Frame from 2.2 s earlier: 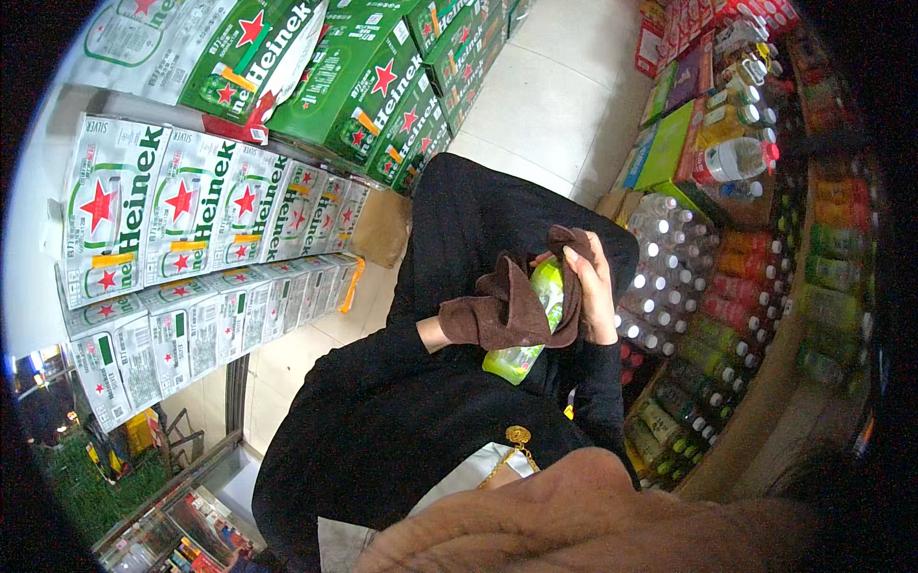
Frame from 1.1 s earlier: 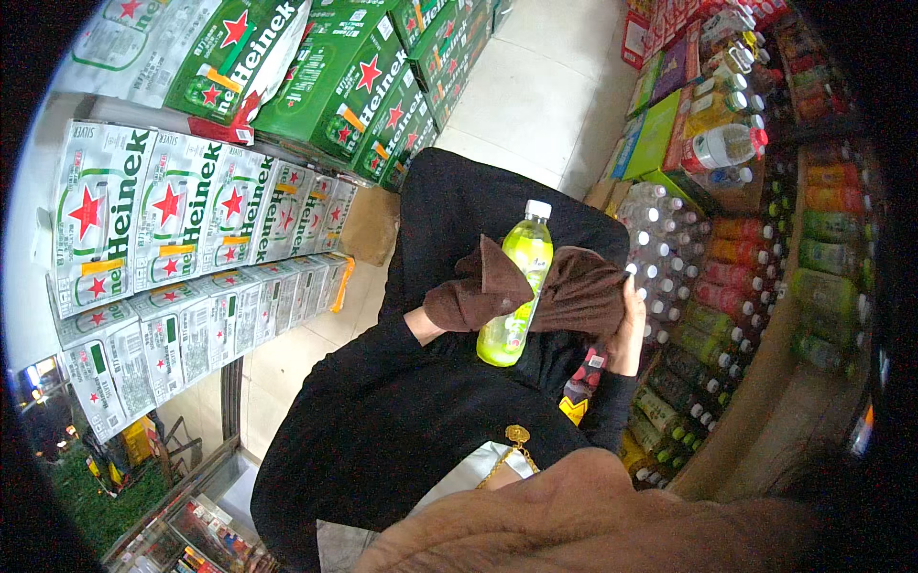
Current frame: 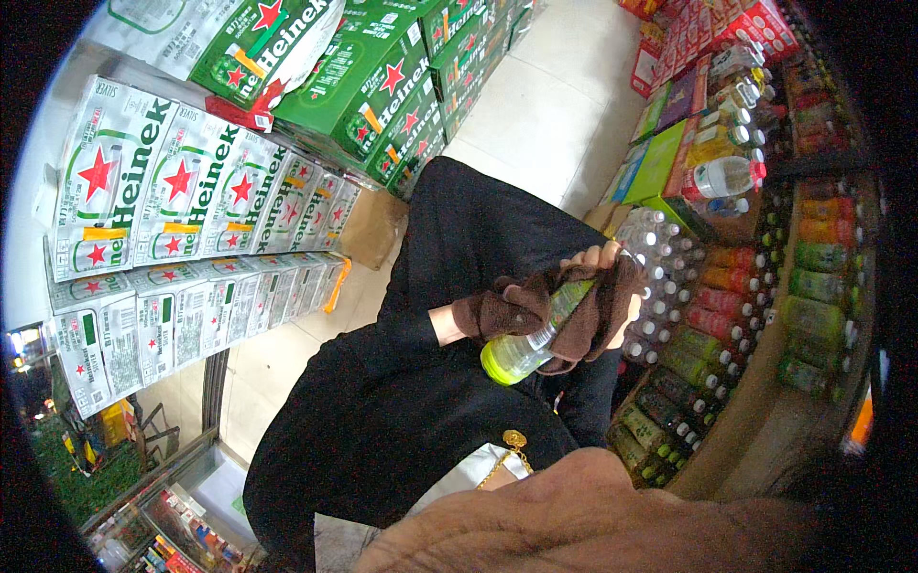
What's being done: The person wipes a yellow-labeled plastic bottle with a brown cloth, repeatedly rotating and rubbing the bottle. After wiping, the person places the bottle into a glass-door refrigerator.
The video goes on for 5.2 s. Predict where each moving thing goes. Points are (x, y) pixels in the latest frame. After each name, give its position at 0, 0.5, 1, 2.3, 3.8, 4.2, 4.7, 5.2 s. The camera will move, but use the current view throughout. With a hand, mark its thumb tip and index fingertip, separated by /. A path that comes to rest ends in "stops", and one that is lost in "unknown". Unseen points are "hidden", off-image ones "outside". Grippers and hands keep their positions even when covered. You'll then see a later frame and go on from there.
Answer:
yellow-labeled plastic bottle: (548, 321) (549, 289) (543, 318) (544, 297) (552, 315) (554, 320) (549, 292) (552, 313)
brown cloth: (552, 307) (527, 286) (544, 301) (530, 291) (538, 288) (549, 284) (527, 287) (549, 302)
left hand: (545, 267)/(553, 270) (569, 261)/(576, 272) (554, 275)/(559, 277) (555, 266)/(555, 266) (552, 275)/(572, 289) (547, 280)/(551, 274) (552, 270)/(554, 257) (583, 283)/(592, 274)
right hand: (627, 265)/(604, 267) (572, 257)/(584, 235) (586, 268)/(587, 242) (565, 263)/(601, 238) (596, 278)/(584, 242) (616, 264)/(596, 227) (551, 257)/(604, 218) (638, 238)/(613, 265)

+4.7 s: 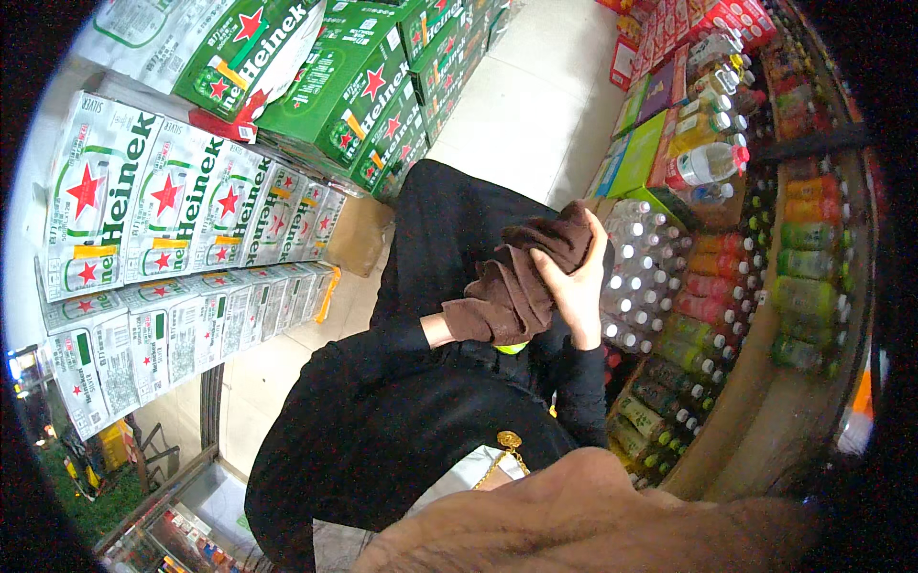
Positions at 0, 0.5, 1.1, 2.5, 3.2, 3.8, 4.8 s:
yellow-labeled plastic bottle: (538, 286) (543, 307) (541, 299) (545, 301) (538, 282) (541, 275) (551, 276)
brown cloth: (516, 284) (539, 297) (522, 293) (522, 283) (510, 281) (499, 291) (493, 272)
left hand: (540, 265)/(541, 252) (572, 276)/(580, 266) (525, 288)/(535, 285) (504, 294)/(521, 301) (504, 289)/(521, 295) (506, 291)/(520, 292) (504, 269)/(519, 247)
right hand: (538, 252)/(588, 209) (624, 228)/(601, 256) (537, 267)/(598, 224) (597, 245)/(587, 223) (532, 259)/(586, 229) (552, 245)/(554, 225) (556, 259)/(560, 244)

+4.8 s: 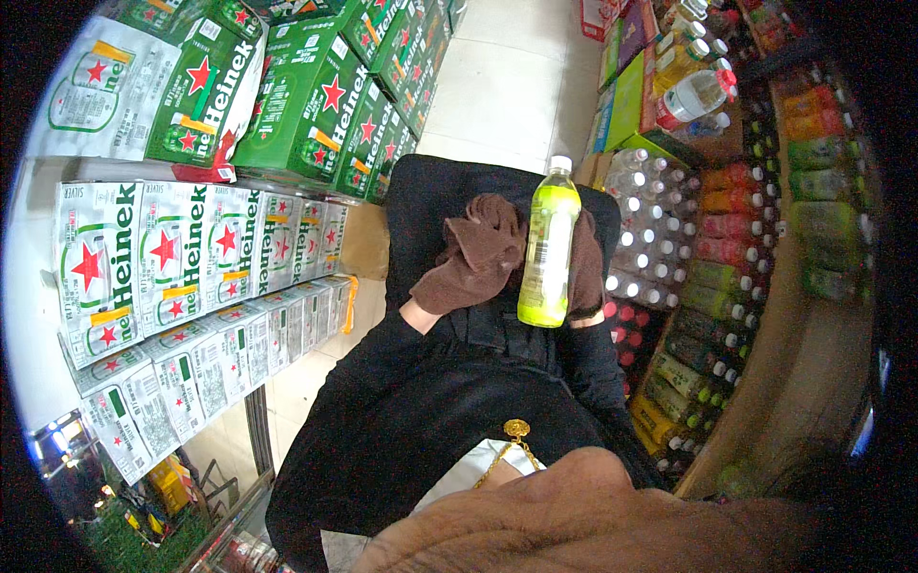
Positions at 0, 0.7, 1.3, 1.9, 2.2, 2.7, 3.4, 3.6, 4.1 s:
yellow-labeled plastic bottle: (549, 246) (504, 242) (518, 251) (534, 248) (513, 247) (516, 244) (522, 255) (516, 240) (518, 235)
left hand: (499, 249)/(507, 223) (499, 249)/(502, 220) (490, 257)/(506, 237) (517, 278)/(525, 267) (504, 247)/(515, 235) (509, 234)/(514, 215) (500, 248)/(512, 232) (506, 244)/(512, 219) (505, 231)/(513, 211)
right hand: (550, 228)/(552, 211) (504, 263)/(514, 227) (535, 219)/(535, 201) (543, 223)/(548, 204) (520, 241)/(530, 216) (500, 286)/(503, 262) (518, 264)/(515, 222) (519, 238)/(517, 201) (511, 252)/(511, 231)

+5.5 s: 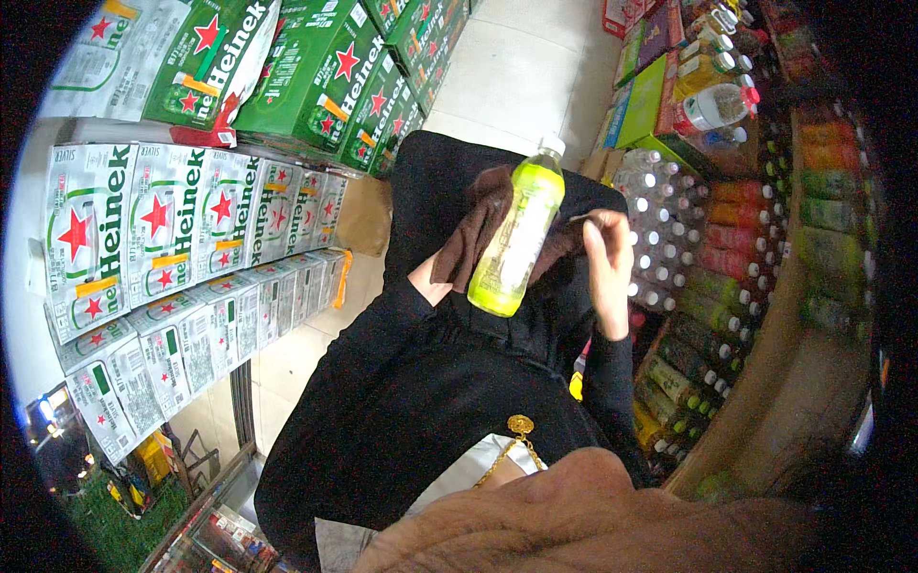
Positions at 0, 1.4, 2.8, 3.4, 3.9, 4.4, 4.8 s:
yellow-labeled plastic bottle: (516, 232) (584, 233) (517, 240) (521, 242) (509, 261) (531, 261) (523, 260)
brown cloth: (480, 232) (482, 259) (461, 258) (479, 245) (458, 205) (483, 226) (469, 220)
left hand: (557, 239)/(550, 201) (521, 257)/(533, 241) (495, 236)/(506, 218) (506, 235)/(516, 222) (466, 202)/(480, 188) (516, 208)/(539, 197) (492, 198)/(506, 190)
right hand: (582, 227)/(590, 222) (579, 217)/(614, 188) (526, 227)/(548, 187) (505, 273)/(559, 213) (505, 288)/(535, 215) (560, 260)/(518, 249) (521, 289)/(519, 257)

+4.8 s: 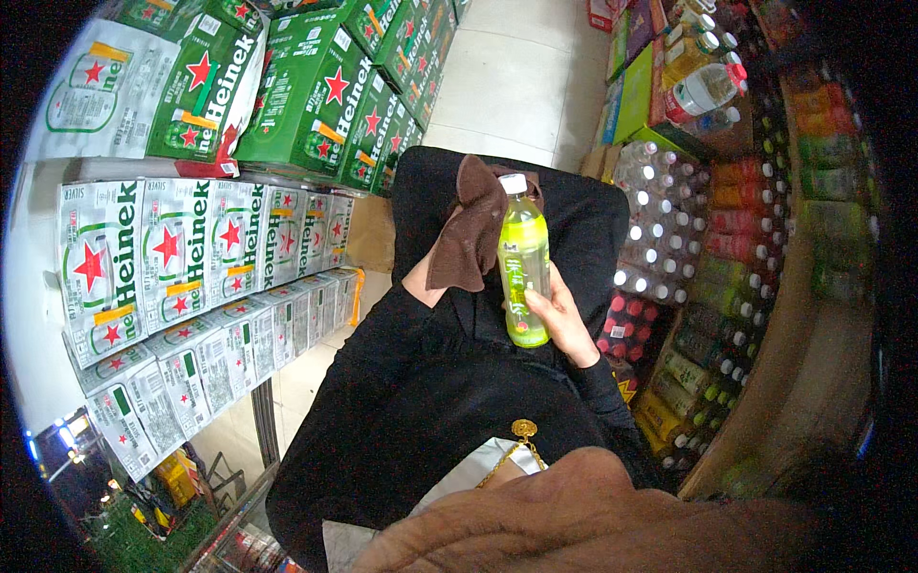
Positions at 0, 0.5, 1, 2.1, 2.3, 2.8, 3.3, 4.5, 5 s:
yellow-labeled plastic bottle: (524, 264) (525, 257) (527, 264) (550, 247) (544, 249) (540, 248) (521, 255) (547, 253) (557, 241)
brown cloth: (469, 229) (481, 235) (473, 239) (457, 204) (450, 196) (422, 163) (459, 90) (474, 194) (493, 186)
left hand: (490, 206)/(503, 197) (498, 217)/(511, 205) (491, 214)/(509, 207) (445, 208)/(467, 187) (467, 229)/(474, 186) (434, 206)/(463, 156) (546, 117)/(510, 26) (398, 170)/(420, 157) (403, 204)/(408, 189)
right hand: (523, 292)/(520, 261) (547, 265)/(521, 261) (554, 254)/(512, 268) (570, 255)/(534, 251) (561, 258)/(529, 257) (553, 255)/(527, 255) (533, 258)/(512, 260) (570, 247)/(531, 249) (565, 257)/(551, 228)

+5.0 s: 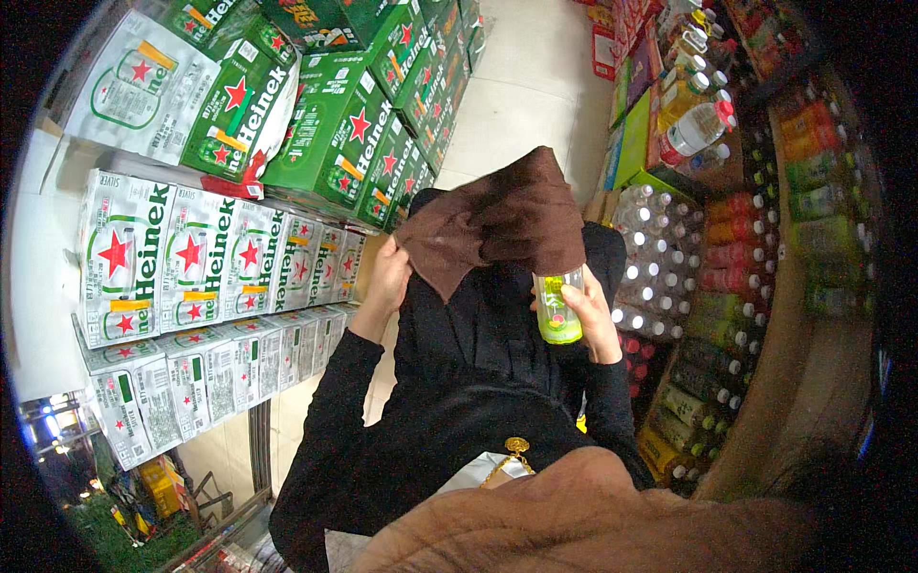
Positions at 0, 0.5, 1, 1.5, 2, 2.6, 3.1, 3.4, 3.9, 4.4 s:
yellow-labeled plastic bottle: (555, 272) (547, 273) (526, 274) (530, 270) (532, 248) (523, 250) (546, 225) (529, 240) (540, 228) (524, 251)
brown cloth: (499, 225) (530, 233) (519, 224) (518, 217) (525, 215) (518, 228) (548, 247) (529, 228) (538, 231) (528, 262)
left hand: (415, 238)/(420, 224) (482, 230)/(486, 221) (534, 222)/(541, 198) (525, 216)/(540, 198) (531, 216)/(527, 185) (531, 211)/(536, 194) (562, 275)/(537, 219) (544, 214)/(543, 182) (542, 258)/(529, 213) (534, 249)/(539, 210)
right hand: (561, 286)/(550, 262) (551, 296)/(546, 267) (520, 303)/(525, 276) (547, 295)/(520, 280) (532, 282)/(545, 236) (515, 320)/(529, 278) (526, 294)/(538, 254) (509, 315)/(517, 279) (521, 298)/(539, 268) (515, 320)/(525, 284)

